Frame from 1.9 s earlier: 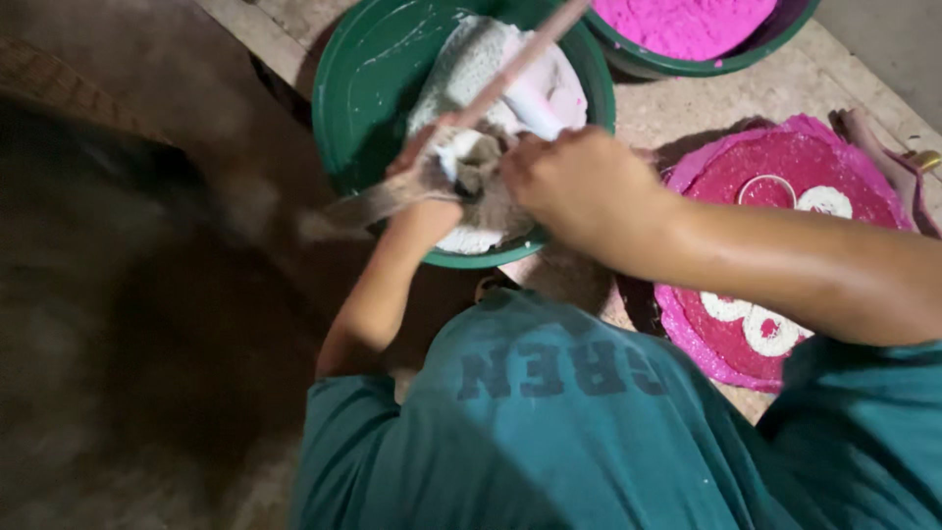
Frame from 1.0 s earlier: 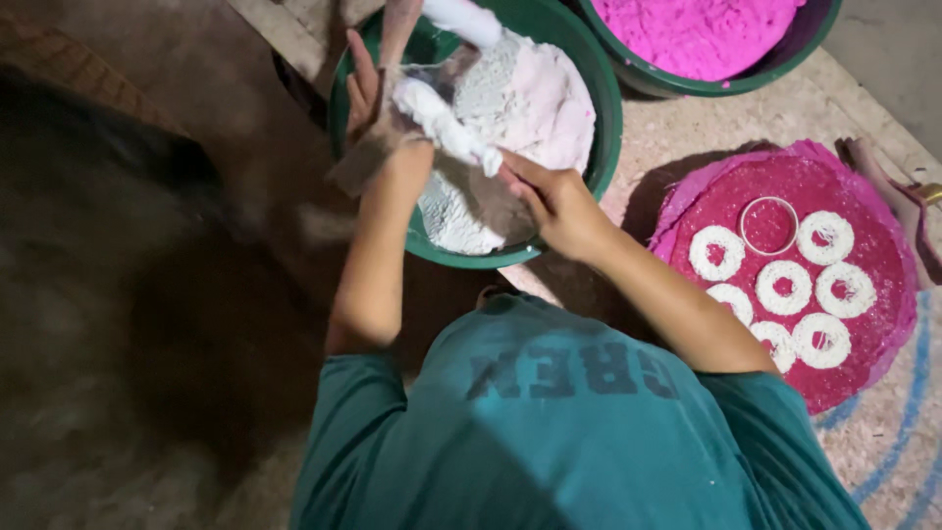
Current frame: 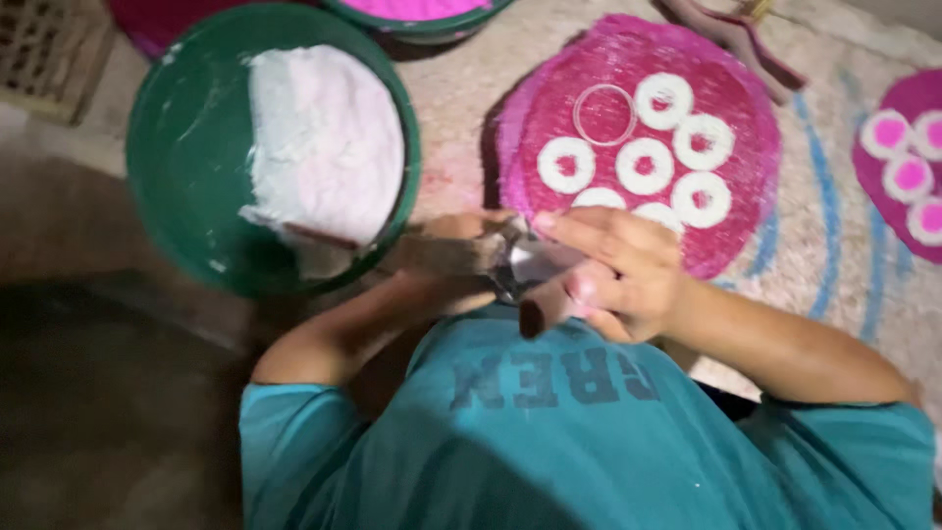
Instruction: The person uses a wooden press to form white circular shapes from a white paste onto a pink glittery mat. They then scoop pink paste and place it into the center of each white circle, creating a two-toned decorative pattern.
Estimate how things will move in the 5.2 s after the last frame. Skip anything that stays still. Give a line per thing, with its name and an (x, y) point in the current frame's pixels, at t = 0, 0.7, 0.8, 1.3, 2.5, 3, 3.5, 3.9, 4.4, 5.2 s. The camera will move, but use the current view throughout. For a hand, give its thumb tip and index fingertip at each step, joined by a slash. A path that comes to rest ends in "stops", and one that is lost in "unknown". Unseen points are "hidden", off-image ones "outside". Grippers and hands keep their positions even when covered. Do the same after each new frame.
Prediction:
dark wooden press with brass nozzle: (515, 265) (824, 153) (835, 160) (799, 149) (727, 93) (724, 95) (670, 115) (745, 164) (832, 214) (903, 198)
clear plastic ring mold: (603, 113) (603, 113) (603, 113) (603, 113) (603, 113) (603, 113) (603, 113) (603, 113) (592, 184) (482, 239)
dark pink round mesh mat: (645, 159) (625, 156) (618, 166) (657, 164) (670, 184) stops
stack of bright pink glittery mats: (637, 159) (619, 157) (611, 167) (648, 170) (665, 186) stops
left hand: (522, 285)/(539, 237) (552, 82)/(539, 54) (529, 100)/(530, 81) (553, 223)/(542, 172) (531, 82)/(562, 97) (541, 92)/(569, 103) unknown
right hand: (577, 286)/(568, 255) (727, 290)/(703, 240) (742, 291)/(716, 240) (742, 281)/(722, 231) (692, 200)/(692, 255) (687, 194)/(690, 227) (660, 195)/(656, 226) (784, 237)/(730, 268) (865, 307)/(777, 281) (806, 251)/(824, 259)

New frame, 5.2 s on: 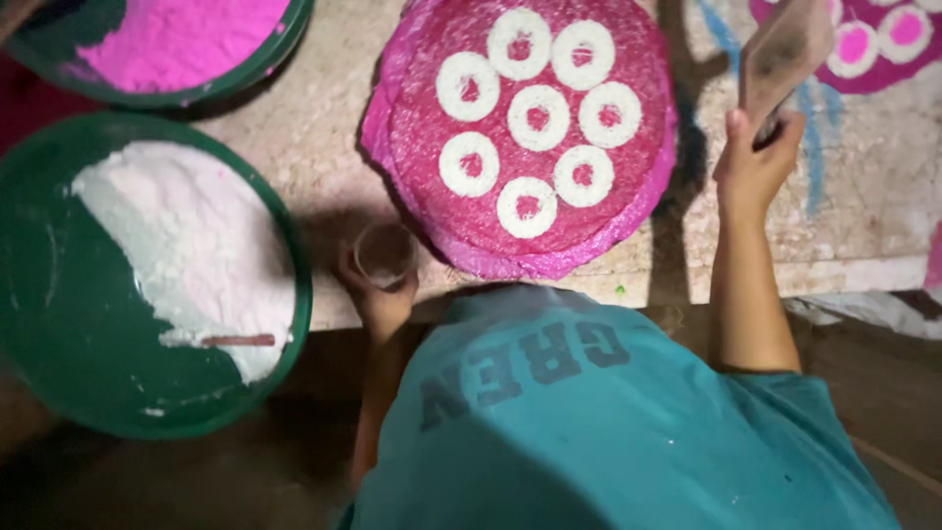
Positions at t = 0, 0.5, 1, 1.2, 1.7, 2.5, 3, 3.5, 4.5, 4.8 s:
dark wooden press with brass nozzle: (780, 59) (772, 182) (757, 177) (748, 175) (710, 164) stops
reddish wooden press with brass nozzle: hidden outside outside outside (532, 75) (513, 64) (539, 39) (475, 336) (48, 231) (24, 212)
long wood-handled knife for pink paste: (15, 18) (15, 18) (15, 18) (15, 18) (15, 18) (15, 18) (15, 18) (15, 18) (15, 18) outside
clear plastic ring mold: (384, 253) (397, 221) (401, 196) (415, 203) (404, 212) stops
left hand: (416, 265)/(344, 241) (421, 243)/(357, 210) (425, 205)/(372, 180) (431, 202)/(384, 179) outside/(448, 7) (419, 0)/(439, 18) (479, 135)/(455, 74) (565, 304)/(582, 298) (124, 291)/(149, 231) (99, 241)/(131, 222)
right hand: (733, 123)/(759, 120) (707, 235)/(768, 234) outside outside (603, 58)/(597, 111) (563, 76)/(580, 95) (586, 64)/(584, 93) (581, 323)/(597, 237) outside outside

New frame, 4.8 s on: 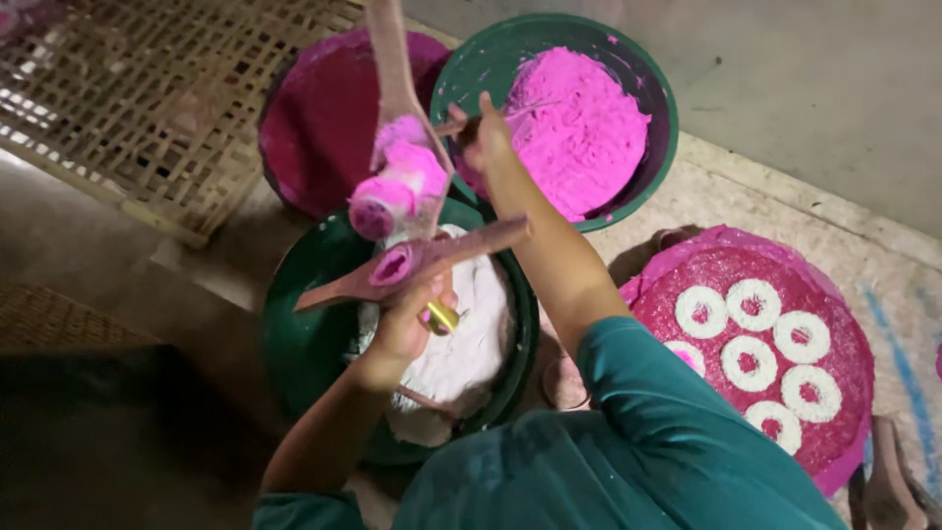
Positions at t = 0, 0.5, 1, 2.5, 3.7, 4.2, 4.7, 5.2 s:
reddish wooden press with brass nozzle: (408, 243) (403, 113) (428, 109) (449, 185) (490, 247) (462, 260) (460, 274) (418, 245)
long wood-handled knife for pink paste: (483, 119) (549, 126) (526, 175) (549, 210) (627, 277) (647, 247) (619, 278) (506, 264)
left hand: (434, 282)/(448, 279) (430, 128)/(433, 126) (457, 120)/(461, 128) (485, 187)/(462, 168) (526, 270)/(520, 237) (494, 280)/(489, 261) (474, 274)/(467, 248) (447, 254)/(453, 227)
right hand: (482, 91)/(463, 101) (572, 140)/(568, 125) (521, 196)/(509, 173) (568, 238)/(555, 194) (553, 280)/(553, 264) (609, 257)/(581, 248) (578, 287)/(578, 267) (565, 272)/(530, 235)

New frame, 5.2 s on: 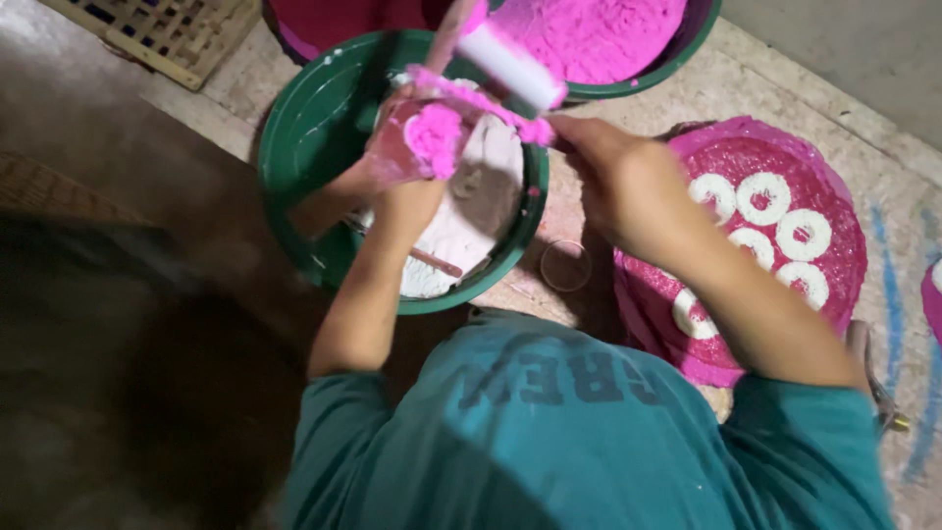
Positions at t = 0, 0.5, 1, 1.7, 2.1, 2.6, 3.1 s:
reddish wooden press with brass nozzle: (419, 135) (431, 104) (411, 88) (637, 324) (742, 303) (765, 335) (742, 332)
long wood-handled knife for pink paste: (537, 130) (508, 132) (612, 77) (612, 77) hidden hidden hidden
left hand: (453, 150)/(461, 116) (452, 103)/(438, 61) (428, 131)/(435, 112) (613, 315)/(634, 303) (727, 349)/(755, 307) (683, 220)/(739, 244) (665, 217)/(701, 237)
right hand: (590, 172)/(555, 123) (532, 161)/(516, 119) outside (713, 366)/(722, 326) (821, 378)/(740, 327) (831, 386)/(762, 407) (783, 378)/(751, 408)

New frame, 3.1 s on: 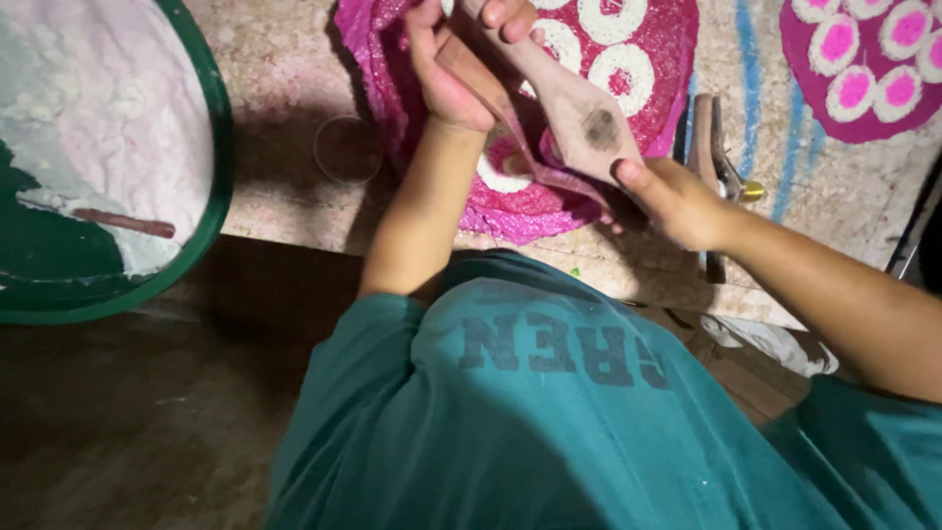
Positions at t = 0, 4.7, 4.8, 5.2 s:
reddish wooden press with brass nozzle: (571, 125) outside outside (693, 26)
right hand: (627, 165)/(613, 203) (711, 14)/(693, 62) (718, 39)/(691, 90) (724, 67)/(712, 110)

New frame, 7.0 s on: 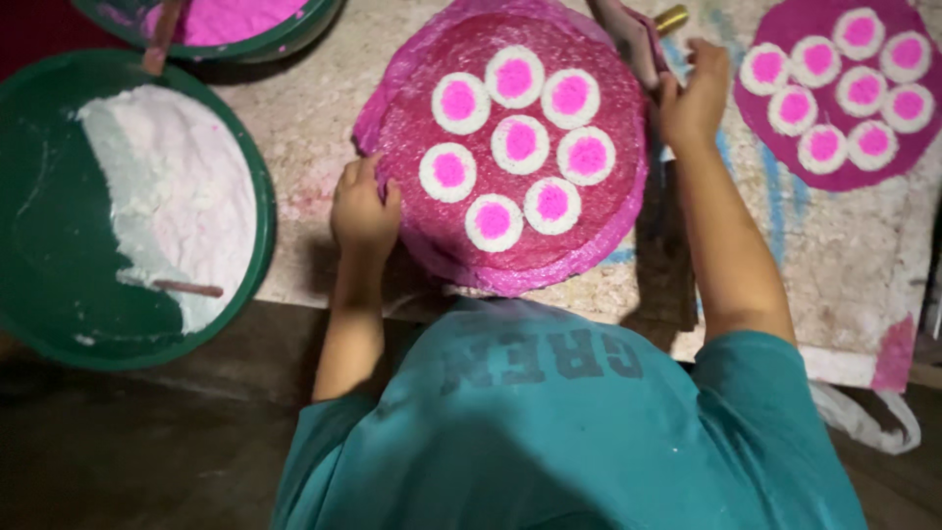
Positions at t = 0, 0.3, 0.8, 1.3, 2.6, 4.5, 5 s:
dark wooden press with brass nozzle: (670, 236) (670, 236) (670, 236) (670, 236) (704, 226) (410, 162) (404, 150)
reddish wooden press with brass nozzle: (636, 37) (652, 69) stops
clear plastic ring mold: (402, 226) (402, 226) (402, 226) (402, 226) (341, 210) (424, 189) (424, 189)
dark pink round mesh mat: (515, 144) (508, 140) (522, 152) (796, 188) (809, 191) stops
left hand: (392, 178)/(379, 146) (393, 172)/(390, 144) (409, 150)/(417, 108) (668, 126)/(708, 80) (344, 210)/(324, 185) (307, 109)/(341, 118) unknown
right hand: (665, 80)/(681, 58) (612, 122)/(627, 105) (606, 122)/(610, 100) (899, 210)/(933, 184) (665, 288)/(709, 267) (491, 158)/(521, 182) (489, 148)/(518, 142)

